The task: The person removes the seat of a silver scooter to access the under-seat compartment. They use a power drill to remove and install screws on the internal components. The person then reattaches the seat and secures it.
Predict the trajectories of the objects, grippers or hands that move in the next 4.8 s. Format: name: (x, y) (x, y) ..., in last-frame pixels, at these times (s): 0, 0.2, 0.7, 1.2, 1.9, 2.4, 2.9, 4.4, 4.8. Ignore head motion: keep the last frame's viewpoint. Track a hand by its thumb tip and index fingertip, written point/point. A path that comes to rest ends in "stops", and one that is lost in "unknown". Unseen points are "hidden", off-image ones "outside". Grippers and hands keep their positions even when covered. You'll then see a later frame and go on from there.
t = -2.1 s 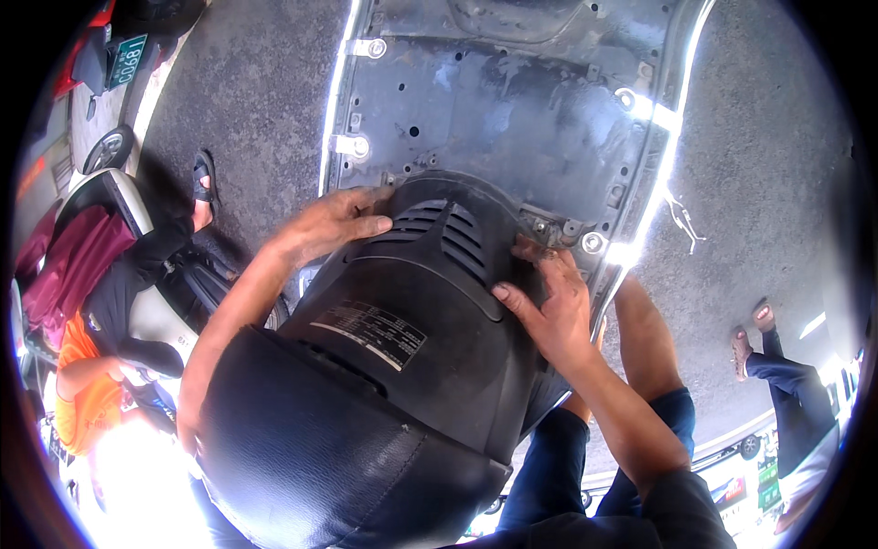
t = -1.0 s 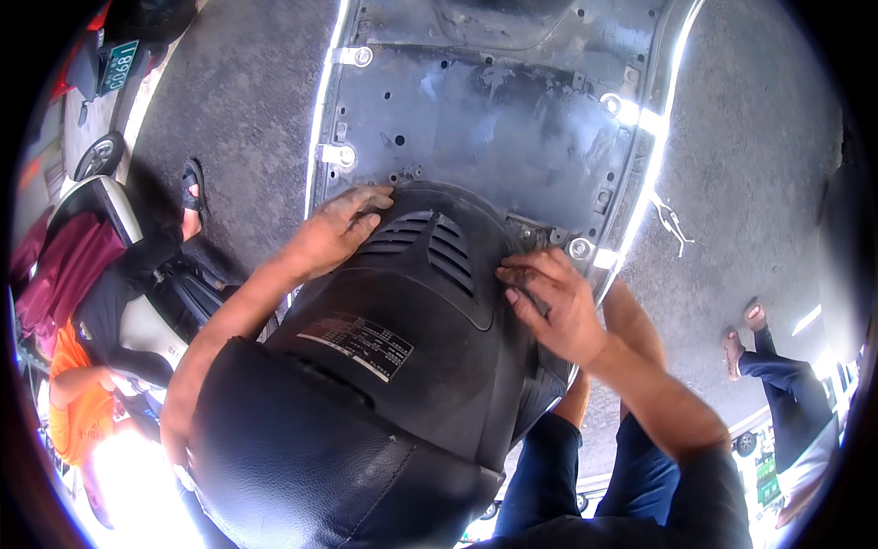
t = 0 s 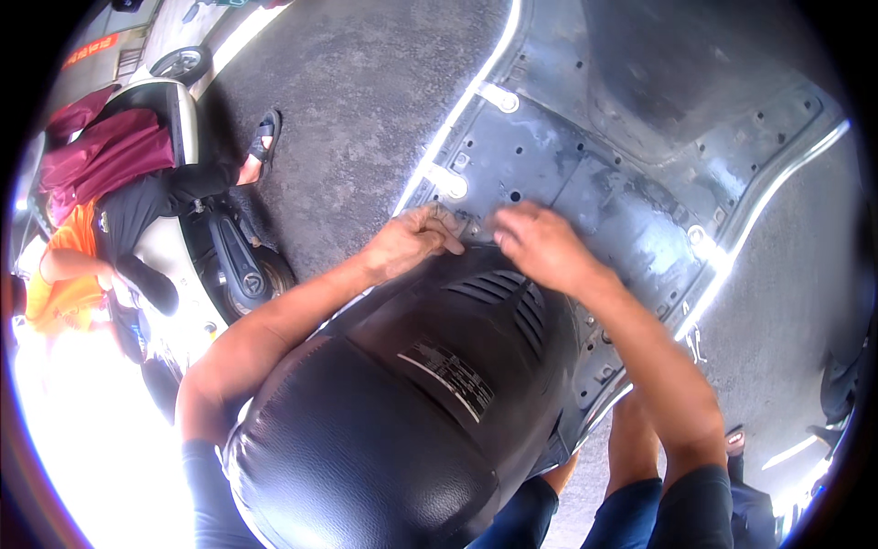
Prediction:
left hand: (440, 242)/(457, 227) (431, 229)/(445, 219) (432, 230)/(444, 227) (435, 228)/(446, 226) (439, 234)/(448, 228) (172, 379)/(172, 348) unknown
right hand: (501, 235)/(497, 223) (481, 244)/(480, 232) (553, 81)/(517, 57) (473, 218)/(464, 210) (473, 241)/(465, 206) (566, 258)/(565, 224) (596, 223)/(595, 207) (367, 295)/(379, 287) (366, 297)/(375, 285)

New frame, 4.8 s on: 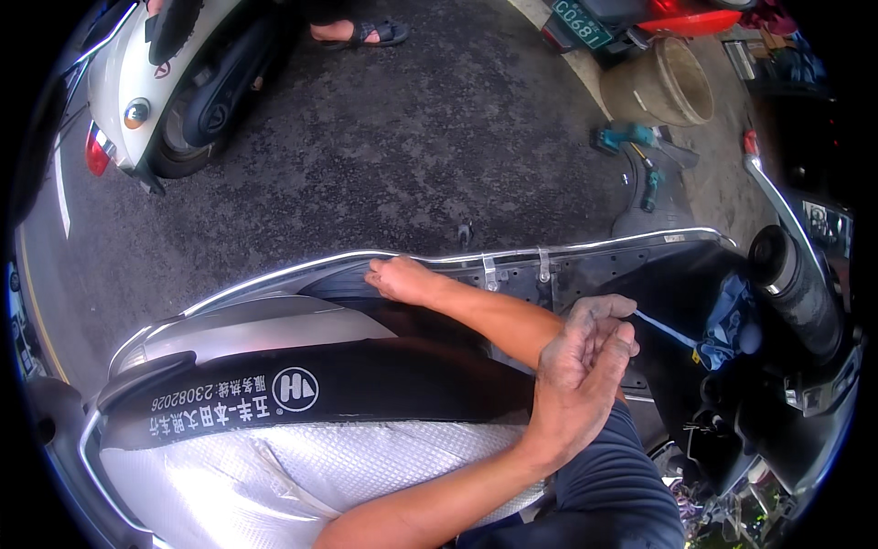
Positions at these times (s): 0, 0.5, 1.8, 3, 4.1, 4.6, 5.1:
teal cordless drill with yellow bit: (650, 185) (650, 185) (650, 185) (650, 185) (760, 261) (763, 435) (674, 512)
left hand: (632, 330)/(629, 304) (655, 333)/(656, 328) (693, 476)/(690, 471) (768, 394)/(759, 394) (764, 381)/(758, 377) (682, 510)/(684, 508) (588, 544)/(589, 542)
right hand: (371, 281)/(379, 277) (527, 306)/(529, 301) (707, 480)/(705, 474) (665, 230)/(663, 228) (757, 281)/(747, 266) (760, 441)/(755, 434) (675, 509)/(668, 501)

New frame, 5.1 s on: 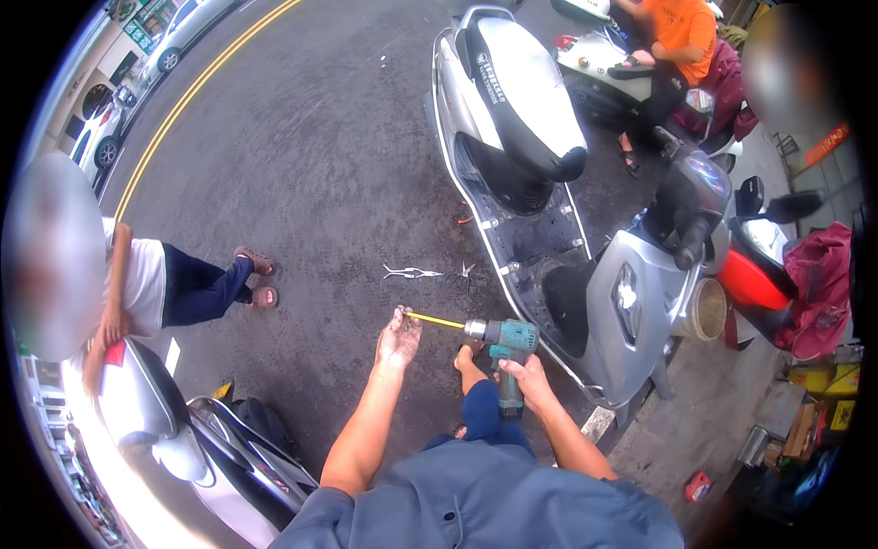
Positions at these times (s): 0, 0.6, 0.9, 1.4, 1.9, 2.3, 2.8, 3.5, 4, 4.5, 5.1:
teal cordless drill with yellow bit: (513, 343) (530, 238) (525, 230) (535, 227) (531, 222) (524, 212) (528, 203) (522, 203) (528, 195) (562, 245) (562, 245)
left hand: (397, 304)/(401, 304) (445, 216)/(449, 214) (470, 197)/(474, 198) (483, 215)/(484, 217) (494, 231)/(498, 232) (496, 234)/(499, 234) (470, 262)/(474, 265) (472, 246)/(472, 252) (492, 221)/(494, 225) (506, 223)/(509, 230) (510, 229)/(513, 233)
right hand: (504, 360)/(503, 352) (517, 254)/(520, 257) (518, 245)/(516, 253) (522, 249)/(529, 251) (518, 244)/(526, 246) (518, 235)/(528, 234) (522, 224)/(534, 224) (521, 224)/(534, 218) (524, 219)/(534, 215) (545, 265)/(550, 267) (545, 266)/(544, 269)

